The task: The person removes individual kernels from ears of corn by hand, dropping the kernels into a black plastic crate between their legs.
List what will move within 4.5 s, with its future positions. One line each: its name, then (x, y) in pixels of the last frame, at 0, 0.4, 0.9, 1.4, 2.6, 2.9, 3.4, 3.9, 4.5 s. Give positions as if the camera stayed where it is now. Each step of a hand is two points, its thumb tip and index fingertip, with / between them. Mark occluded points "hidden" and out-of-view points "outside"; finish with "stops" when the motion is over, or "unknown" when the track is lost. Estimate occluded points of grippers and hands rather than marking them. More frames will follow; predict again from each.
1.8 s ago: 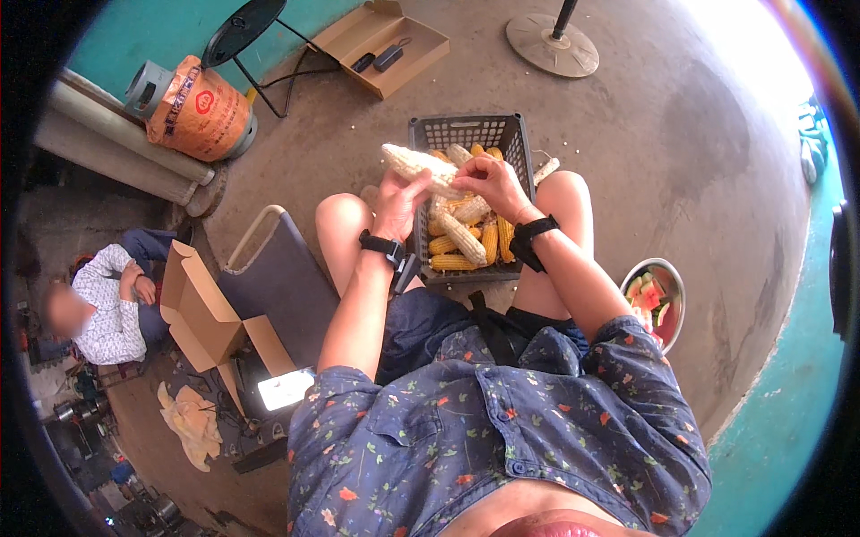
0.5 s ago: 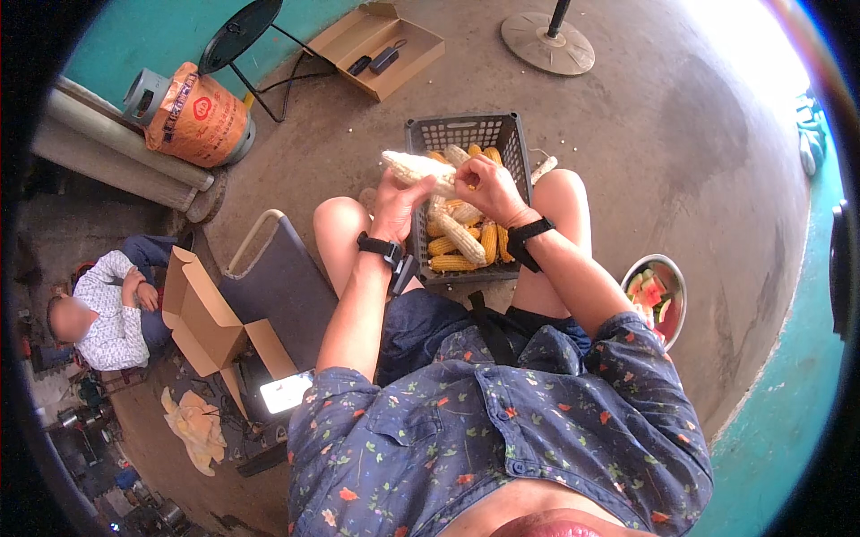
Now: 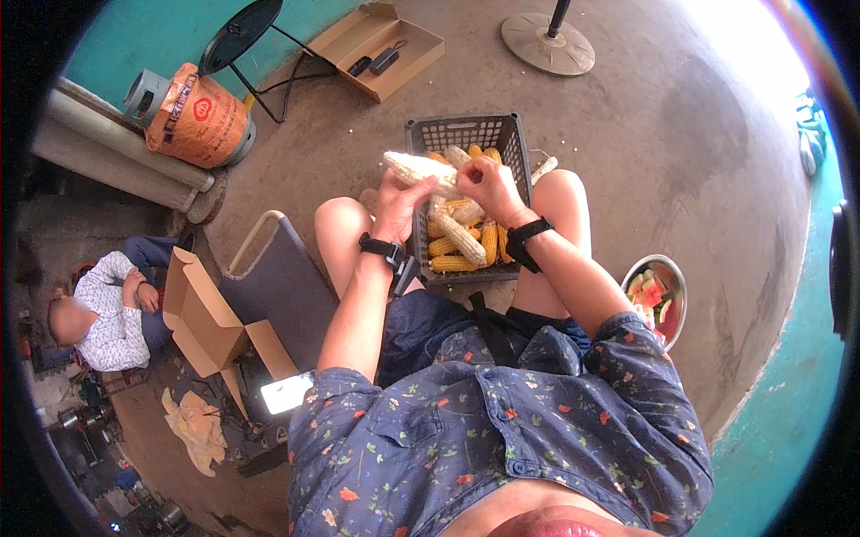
left hand: (438, 173)/(429, 157) (431, 170)/(426, 158) (420, 169)/(421, 157) (423, 171)/(418, 156) (439, 178)/(428, 158) (439, 179)/(428, 160) (440, 180)/(428, 159) (437, 181)/(425, 159) (434, 175)/(427, 160)
right hand: (462, 174)/(466, 169) (473, 154)/(474, 156) (463, 162)/(470, 161) (456, 174)/(460, 173) (460, 177)/(465, 175) (458, 181)/(466, 179) (457, 185)/(466, 182) (459, 187)/(466, 183) (463, 190)/(465, 186)

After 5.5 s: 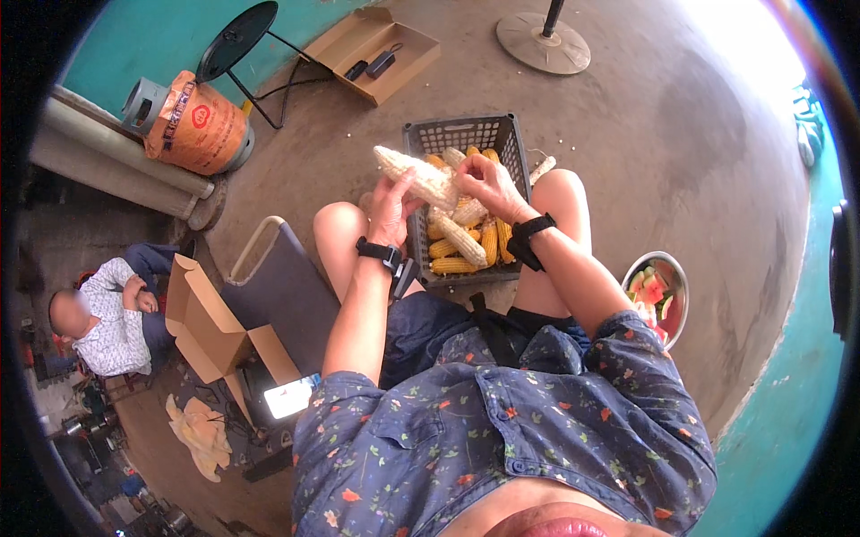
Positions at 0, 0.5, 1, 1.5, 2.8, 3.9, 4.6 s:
left hand: (413, 165)/(411, 158) (413, 165)/(411, 157) (421, 170)/(414, 161) (421, 169)/(416, 163) (422, 171)/(416, 160) (433, 178)/(421, 160) (440, 184)/(426, 164)

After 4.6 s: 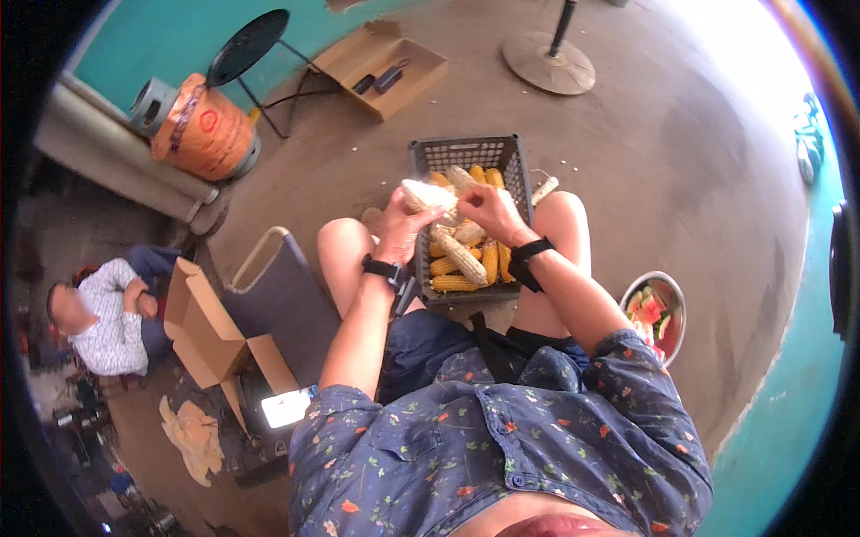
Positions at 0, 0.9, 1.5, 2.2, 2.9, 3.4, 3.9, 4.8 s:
left hand: (443, 205)/(430, 184) (423, 191)/(418, 178) (414, 189)/(417, 178) (426, 195)/(420, 179) (429, 193)/(424, 181) (434, 192)/(425, 179) (419, 187)/(416, 180) (426, 190)/(420, 182)

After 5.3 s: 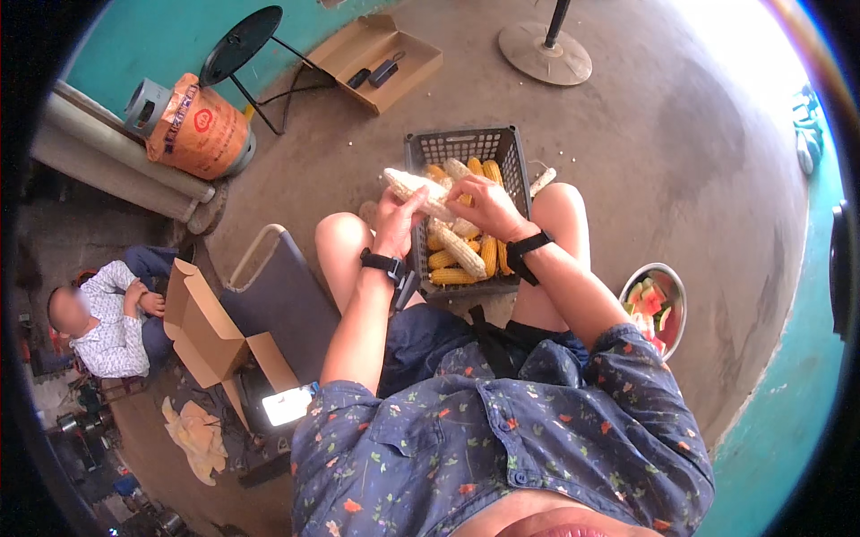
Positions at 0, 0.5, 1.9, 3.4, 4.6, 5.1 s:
right hand: (455, 200)/(457, 194) (455, 194)/(460, 190) (469, 182)/(471, 181) (457, 194)/(463, 194) (458, 200)/(461, 198) (458, 191)/(464, 192)

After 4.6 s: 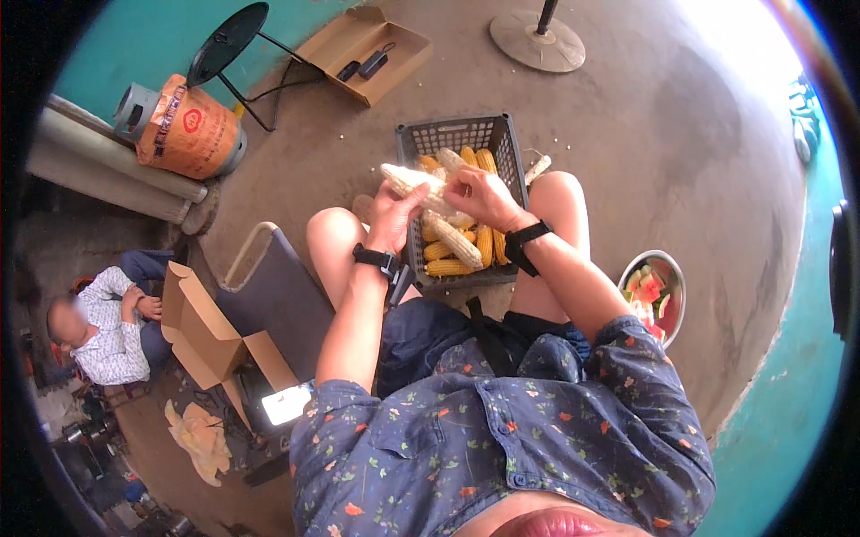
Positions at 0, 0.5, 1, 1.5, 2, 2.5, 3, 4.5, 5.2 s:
left hand: (428, 180)/(419, 171) (432, 177)/(423, 164) (420, 171)/(417, 162) (418, 171)/(411, 162) (428, 177)/(417, 166) (437, 181)/(425, 167) (413, 169)/(407, 163) (419, 172)/(417, 165) (424, 177)/(418, 169)
right hand: (451, 190)/(455, 188) (452, 180)/(458, 181) (464, 167)/(468, 167) (451, 177)/(456, 175) (445, 186)/(451, 186) (452, 186)/(458, 185) (469, 169)/(476, 167) (447, 184)/(451, 181) (448, 188)/(453, 185)

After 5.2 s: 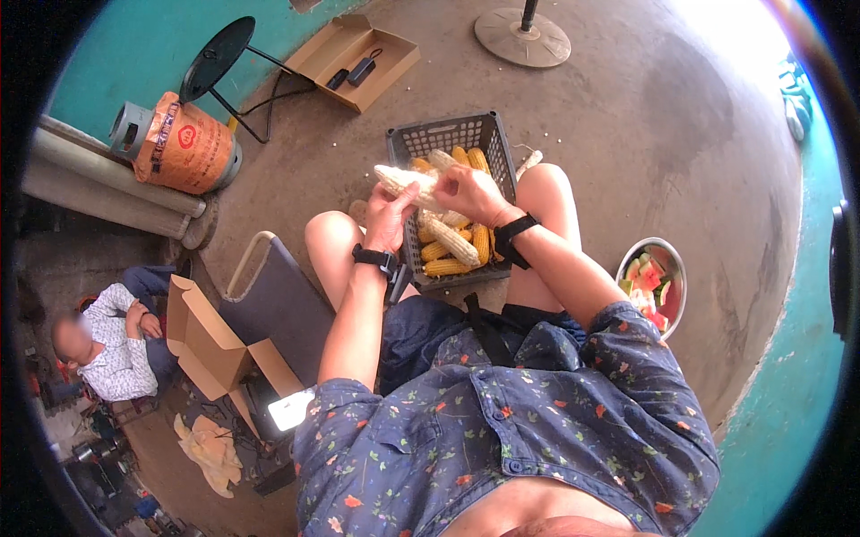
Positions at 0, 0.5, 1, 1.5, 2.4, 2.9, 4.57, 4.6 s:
pale white ear of corn: (410, 185) (397, 185) (404, 184) (410, 187) (395, 185) stops
left hand: (415, 179)/(410, 172) (397, 175)/(392, 167) (405, 174)/(397, 167) (418, 179)/(412, 170) (383, 169)/(389, 166) (365, 169)/(382, 163) (379, 173)/(386, 162) (377, 173)/(385, 162)
right hand: (440, 188)/(445, 186) (453, 175)/(459, 175) (447, 173)/(450, 169) (439, 187)/(441, 182) (460, 163)/(468, 162) (458, 173)/(463, 169) (442, 173)/(443, 170) (443, 171)/(443, 169)

